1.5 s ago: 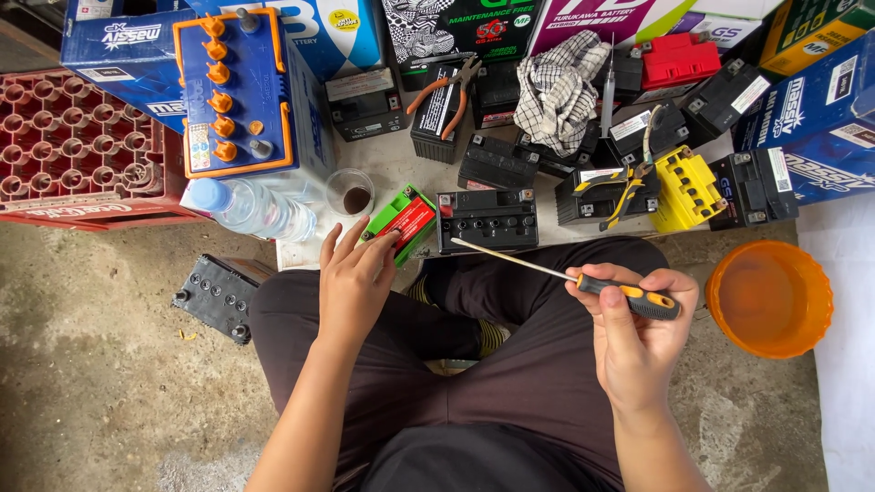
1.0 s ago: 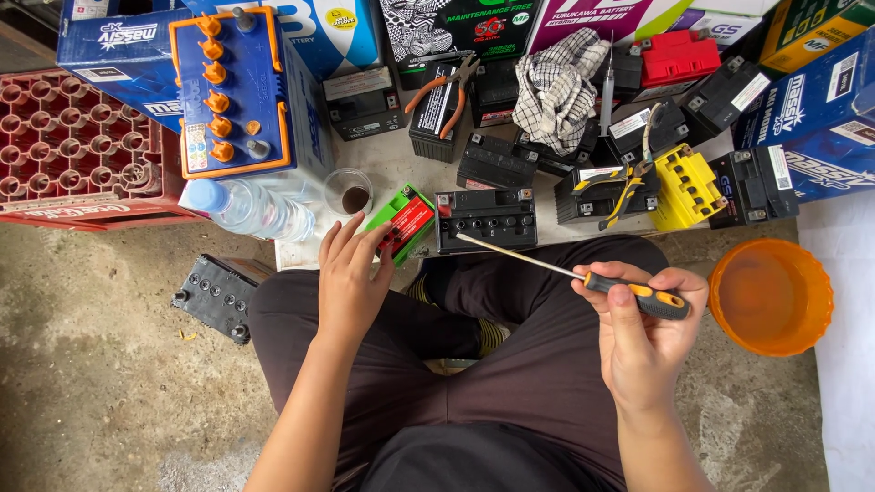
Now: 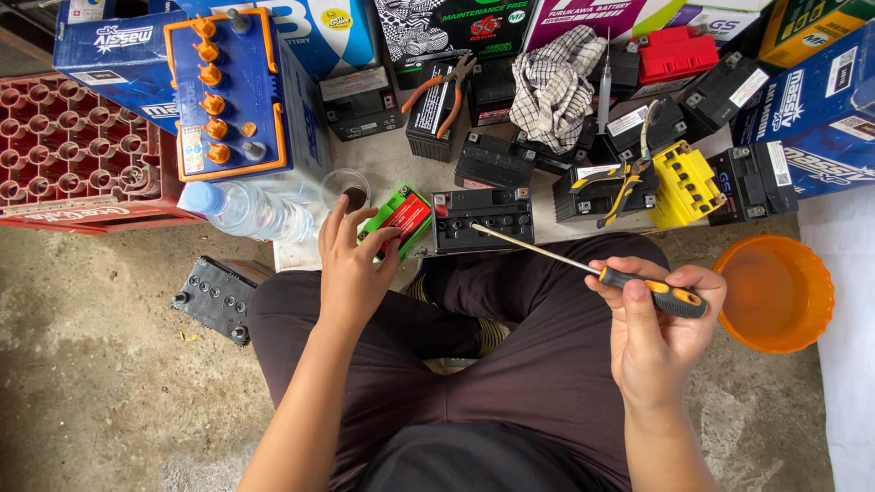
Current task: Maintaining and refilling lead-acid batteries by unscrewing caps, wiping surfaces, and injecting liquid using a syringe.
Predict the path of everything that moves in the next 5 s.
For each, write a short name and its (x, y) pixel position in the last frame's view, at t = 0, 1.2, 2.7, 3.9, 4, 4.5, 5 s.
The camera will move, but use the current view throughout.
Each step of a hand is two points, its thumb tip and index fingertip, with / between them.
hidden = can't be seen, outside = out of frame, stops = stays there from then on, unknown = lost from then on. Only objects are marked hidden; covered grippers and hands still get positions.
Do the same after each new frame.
black and orange screwdriver: (618, 279) (643, 277) (602, 306) (624, 292) (628, 296) (625, 287) (625, 284)
left hand: (394, 244)/(394, 232) (492, 253)/(493, 209) (492, 252)/(503, 210) (492, 254)/(494, 220) (494, 256)/(495, 222) (492, 251)/(494, 222) (492, 240)/(496, 220)
right hand: (631, 290)/(674, 280) (641, 286)/(710, 277) (625, 331)/(649, 323) (650, 308)/(677, 301) (654, 312)/(683, 305) (646, 300)/(678, 292) (654, 294)/(679, 285)

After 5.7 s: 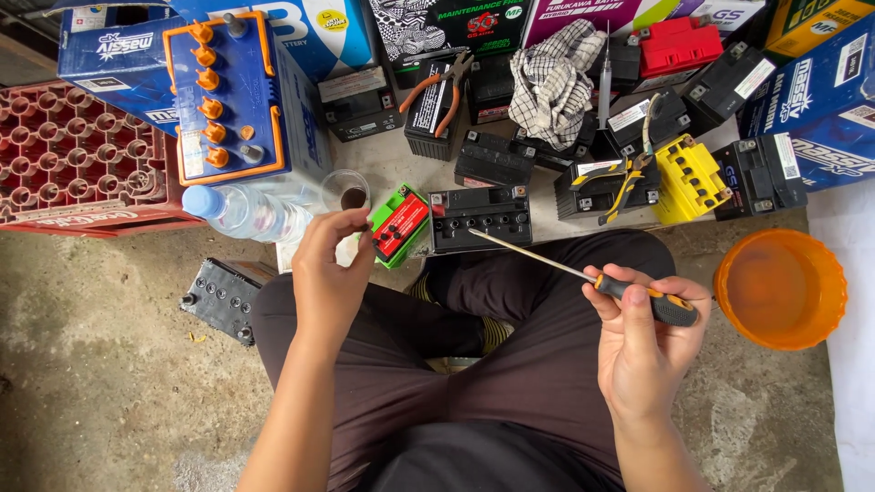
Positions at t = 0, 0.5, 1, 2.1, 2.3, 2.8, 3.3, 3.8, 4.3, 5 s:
black and orange screwdriver: (604, 284) (603, 284) (601, 284) (642, 282) (667, 289) (640, 299) (611, 272) (621, 325) (618, 329) (593, 301)
small black rubber cap: (369, 225) (386, 236) (388, 233) hidden hidden hidden hidden hidden hidden hidden
left hand: (370, 240)/(365, 214) (386, 259)/(387, 227) (382, 254)/(388, 226) (388, 258)/(386, 223) (429, 257)/(416, 221) (501, 250)/(502, 204) (500, 248)/(515, 206) (498, 247)/(517, 208) (499, 246)/(516, 209) (501, 249)/(502, 191)
right hand: (631, 296)/(662, 282) (626, 296)/(659, 282) (627, 296)/(659, 281) (671, 292)/(710, 285) (693, 294)/(751, 296) (622, 291)/(699, 294) (574, 257)/(632, 248) (609, 319)/(674, 338) (627, 343)/(670, 359) (563, 286)/(618, 286)

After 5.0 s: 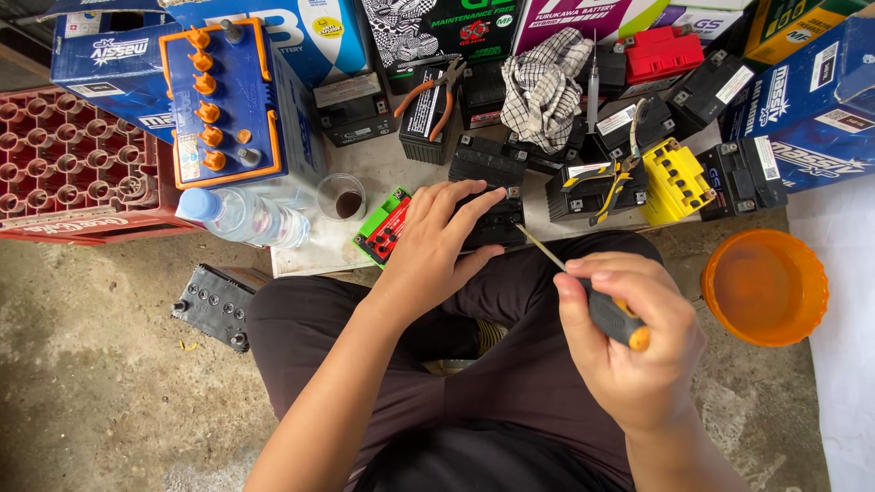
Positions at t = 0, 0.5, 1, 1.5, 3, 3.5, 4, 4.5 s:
black and orange screwdriver: (591, 292) (590, 284) (522, 330) (491, 331) (498, 339) (505, 337) (473, 336) (489, 338)
left hand: (499, 247)/(500, 189) (499, 250)/(500, 189) (500, 250)/(500, 190) (498, 249)/(502, 191) (501, 250)/(505, 193) (500, 249)/(508, 194) (497, 251)/(513, 203) (503, 250)/(512, 201)
right hand: (561, 279)/(615, 277) (559, 270)/(604, 263) (484, 333)/(521, 334) (439, 365)/(447, 342) (461, 428)/(463, 374) (467, 422)/(471, 375) (420, 416)/(429, 375) (437, 433)/(443, 387)

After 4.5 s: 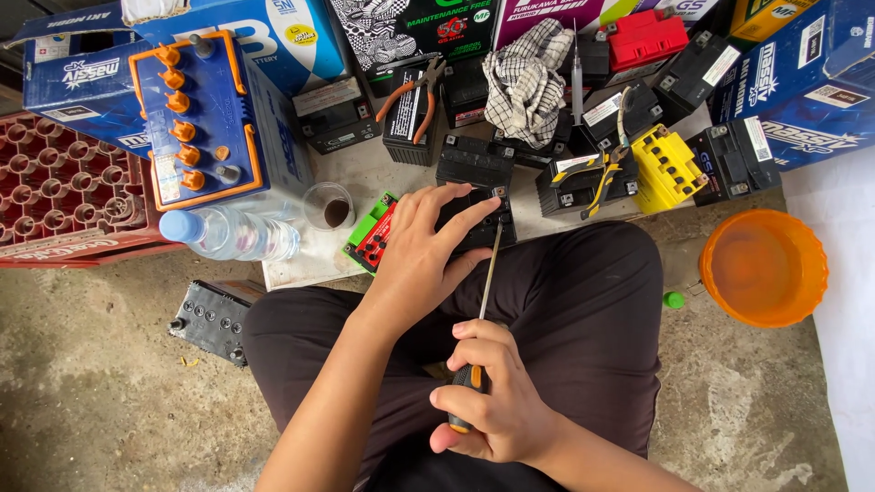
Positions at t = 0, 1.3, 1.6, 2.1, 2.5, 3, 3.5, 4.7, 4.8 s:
black and orange screwdriver: (477, 342) (456, 347) (444, 345) (445, 345) (453, 347) (453, 345) (456, 339) (467, 318) (465, 321)
left hand: (488, 250)/(493, 200) (483, 249)/(500, 214) (484, 250)/(500, 213) (482, 248)/(498, 211) (484, 248)/(497, 215) (483, 249)/(500, 213) (482, 247)/(504, 202) (471, 238)/(495, 211) (484, 237)/(491, 215)
right hand: (429, 443)/(434, 394) (406, 428)/(403, 381) (389, 420)/(390, 379) (391, 418)/(395, 382) (401, 426)/(402, 390) (402, 418)/(403, 389) (408, 409)/(408, 384) (432, 388)/(429, 378) (432, 394)/(425, 384)

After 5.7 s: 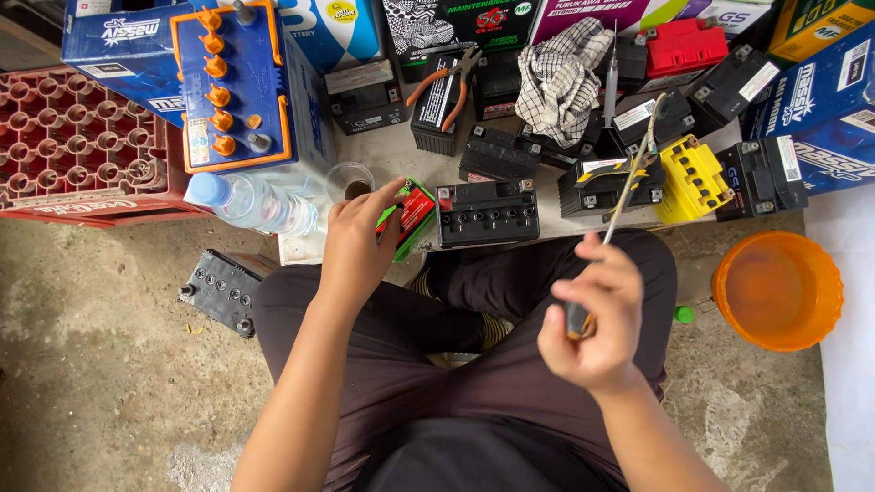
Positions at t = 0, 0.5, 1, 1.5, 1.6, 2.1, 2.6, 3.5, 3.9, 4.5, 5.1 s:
black and orange screwdriver: (602, 249) (642, 198) (647, 172) (575, 141) (565, 132) (528, 127) (509, 128) stops
clear plastic syringe: (611, 89) (611, 89) (611, 89) (611, 89) (611, 89) (611, 89) (611, 89) (629, 128) (540, 199) (481, 182) (479, 182)
left hand: (399, 212)/(405, 176) (407, 216)/(419, 191) (407, 215)/(416, 209) (401, 208)/(412, 195) (399, 209)/(410, 192) (413, 231)/(431, 203) (419, 247)/(428, 214) (405, 255)/(403, 223) (447, 238)/(441, 182) (458, 214)/(471, 181) (454, 213)/(465, 182)
right hand: (548, 306)/(554, 282) (598, 234)/(626, 204) (599, 209)/(659, 170) (549, 169)/(596, 125) (535, 155)/(574, 115) (517, 159)/(523, 124) (596, 122)/(594, 113) (614, 137)/(637, 106) (536, 219)/(546, 193) (484, 188)/(478, 165) (479, 191)/(471, 167)

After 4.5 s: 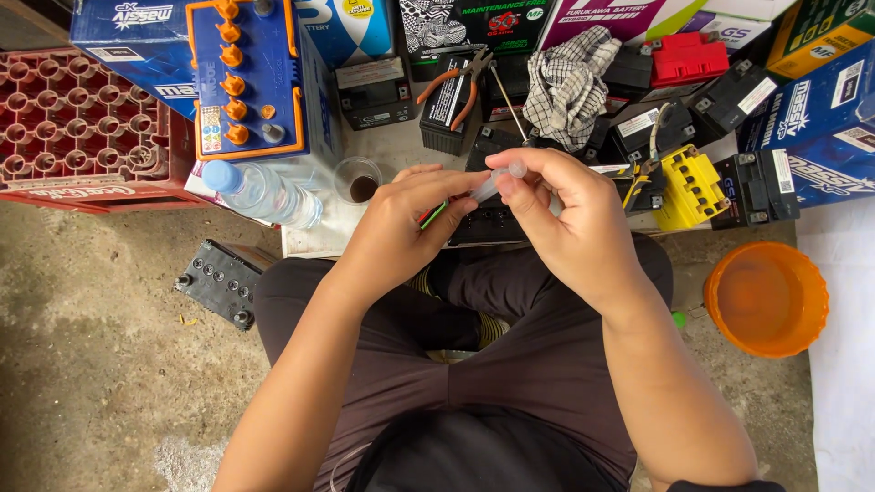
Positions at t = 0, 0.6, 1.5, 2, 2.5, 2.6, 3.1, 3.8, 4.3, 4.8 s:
clear plastic syringe: (495, 183) (493, 183) (479, 186) (473, 193) (473, 194) (473, 192) (470, 190) (474, 184) (478, 180) (478, 177)
left hand: (471, 214)/(486, 182) (467, 213)/(480, 182) (465, 190)/(485, 141) (466, 197)/(478, 131) (467, 194)/(472, 116) (468, 192)/(467, 114) (468, 191)/(461, 114) (467, 192)/(462, 123) (467, 193)/(466, 129) (467, 194)/(485, 180)
right hand: (499, 189)/(494, 166) (495, 192)/(487, 168) (478, 191)/(470, 175) (471, 197)/(461, 172) (472, 195)/(472, 175) (472, 192)/(473, 174) (464, 187)/(469, 171) (468, 177)/(476, 158) stops

